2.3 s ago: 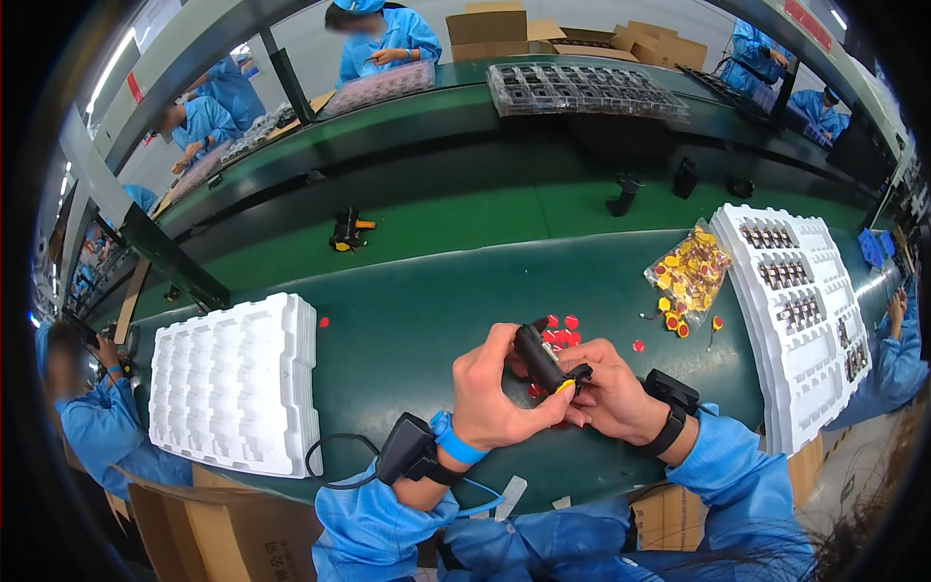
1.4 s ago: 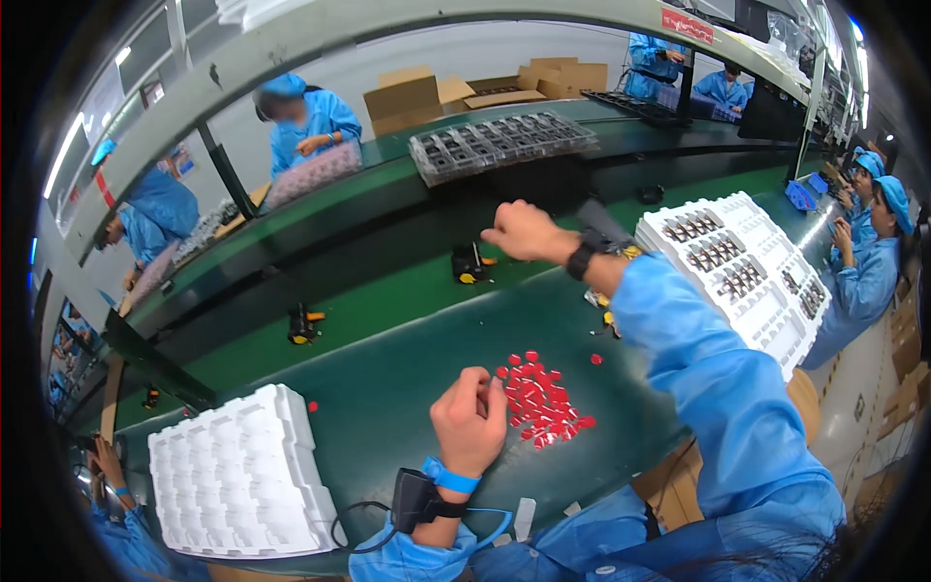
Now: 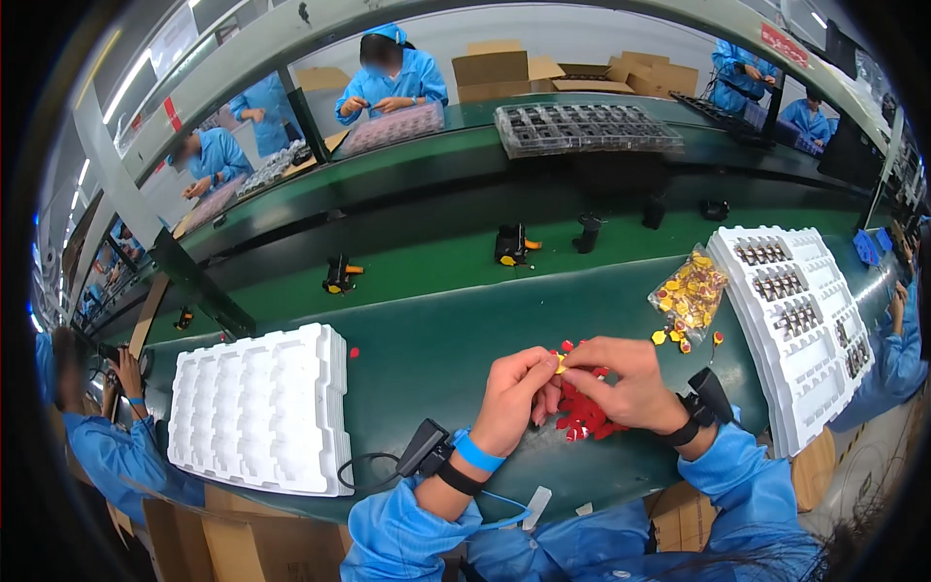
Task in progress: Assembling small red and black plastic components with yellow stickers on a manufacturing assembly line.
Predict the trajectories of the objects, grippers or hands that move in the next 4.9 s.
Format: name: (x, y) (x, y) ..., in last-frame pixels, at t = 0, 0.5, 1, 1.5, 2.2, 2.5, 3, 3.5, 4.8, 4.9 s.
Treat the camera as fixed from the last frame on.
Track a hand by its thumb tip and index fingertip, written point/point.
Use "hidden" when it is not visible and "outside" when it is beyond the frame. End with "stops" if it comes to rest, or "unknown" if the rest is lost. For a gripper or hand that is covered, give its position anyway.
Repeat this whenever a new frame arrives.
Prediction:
black plastic housing: (588, 233) (588, 233) (588, 233) (588, 233) (568, 249) (579, 352) (564, 372) (595, 368) (569, 375) (559, 374)
yellow hexagonal sticker piece: (560, 364) (564, 365) (627, 296) (636, 287) (606, 308) (591, 346) (569, 395) (583, 402) hidden hidden
left hand: (549, 358)/(562, 379) (554, 370)/(569, 386) (542, 368)/(537, 380) (560, 310)/(526, 335) (568, 268)/(552, 275) (578, 378)/(567, 365) (579, 407)/(572, 391) (579, 392)/(577, 392) (548, 371)/(549, 366) (541, 367)/(541, 362)
right hand: (574, 373)/(569, 353) (582, 362)/(578, 383) (641, 300)/(643, 319) (649, 293)/(645, 309) (614, 314)/(611, 326) (606, 350)/(603, 358) (583, 391)/(587, 392) (585, 396)/(571, 356) (791, 322)/(797, 320) (787, 322)/(794, 323)

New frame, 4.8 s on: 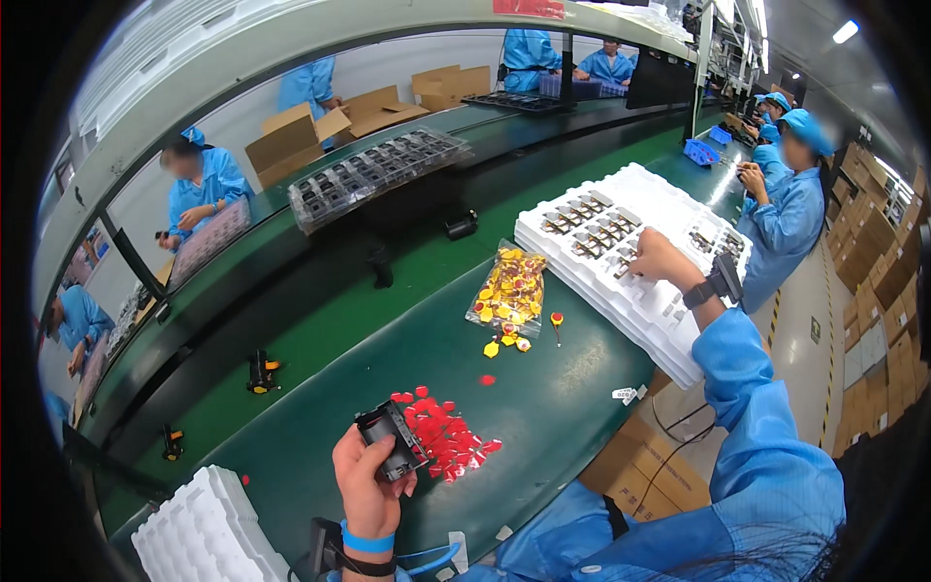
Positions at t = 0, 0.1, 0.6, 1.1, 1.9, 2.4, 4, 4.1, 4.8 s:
black plastic housing: (390, 441) (383, 442) (379, 450) (380, 451) (369, 453) (362, 463) (244, 375) stops
yellow hexagonal sticker piece: (492, 349) (492, 349) (492, 349) (492, 349) (492, 349) (492, 349) (449, 356) (449, 355) (422, 394)
small circuit board: (626, 266) (623, 267) (602, 264) (427, 419) (418, 414) (421, 416) hidden hidden hidden
left hand: (387, 437)/(389, 431) (380, 436)/(381, 430) (400, 430)/(400, 427) (412, 428)/(400, 439) (403, 427)/(391, 441) (411, 434)/(396, 431) (415, 434)/(410, 438) (415, 435)/(411, 438) (424, 426)/(420, 433)
right hand: (636, 262)/(643, 256) (632, 263)/(641, 260) (611, 274)/(615, 280) (441, 439)/(455, 434) (426, 430)/(440, 432) (418, 433)/(437, 432) (459, 365)/(461, 355) (462, 361)/(464, 350) (441, 391)/(443, 386)

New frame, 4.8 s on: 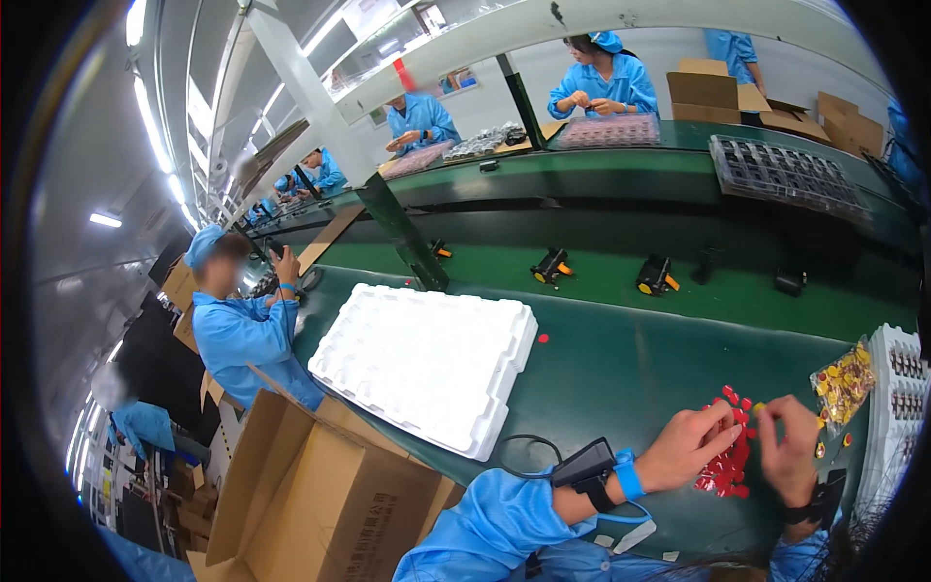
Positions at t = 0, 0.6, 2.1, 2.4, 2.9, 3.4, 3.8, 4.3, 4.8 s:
black plastic housing: (706, 265) (706, 265) (706, 265) (706, 265) (706, 265) (706, 265) (706, 265) (675, 257) (768, 414)
yellow hexagonal sticker piece: (759, 407) (736, 423) (767, 408) (778, 397) (805, 382) (811, 385) (808, 380) (792, 384) (792, 385)
left hand: (735, 431)/(725, 432) (728, 430)/(730, 438) (724, 445)/(723, 439) (712, 425)/(708, 424) (729, 392)/(722, 388) (732, 370)/(722, 361) (662, 210)/(654, 207) (622, 254)/(629, 238) (741, 449)/(748, 432)
right hand: (763, 416)/(770, 415) (731, 441)/(730, 443) (772, 413)/(769, 429) (776, 401)/(774, 413) (791, 382)/(787, 395) (789, 384)/(786, 399) (785, 382)/(781, 391) (773, 385)/(769, 395) (777, 391)/(773, 400)

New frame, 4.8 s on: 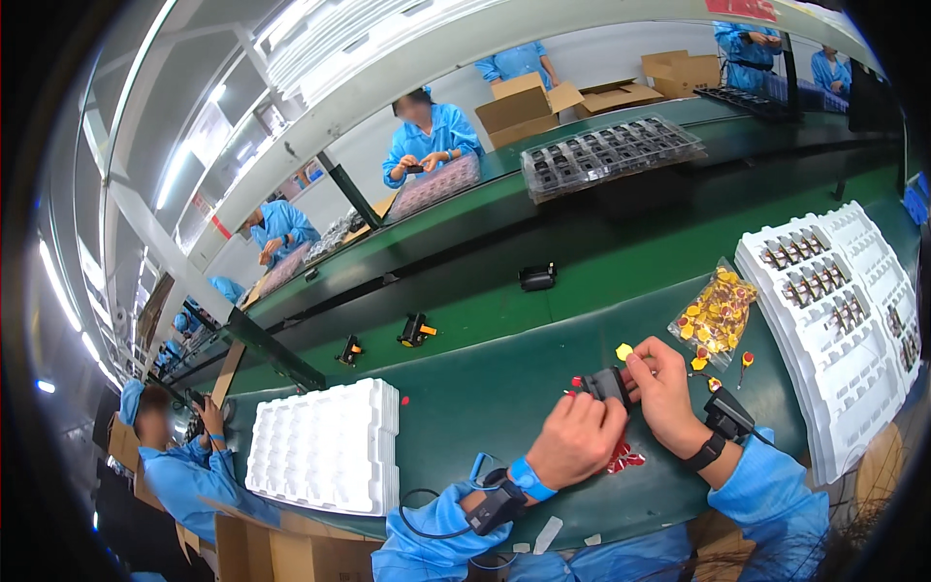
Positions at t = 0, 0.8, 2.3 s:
black plastic housing: (607, 388) (598, 399) (589, 398)
yellow hexagonal sticker piece: (624, 352) (613, 368) (596, 417)
left hand: (616, 423)/(610, 408) (610, 421)/(612, 414) (602, 426)/(590, 420)
right hand: (629, 358)/(630, 367) (621, 372)/(621, 379) (607, 415)/(618, 422)

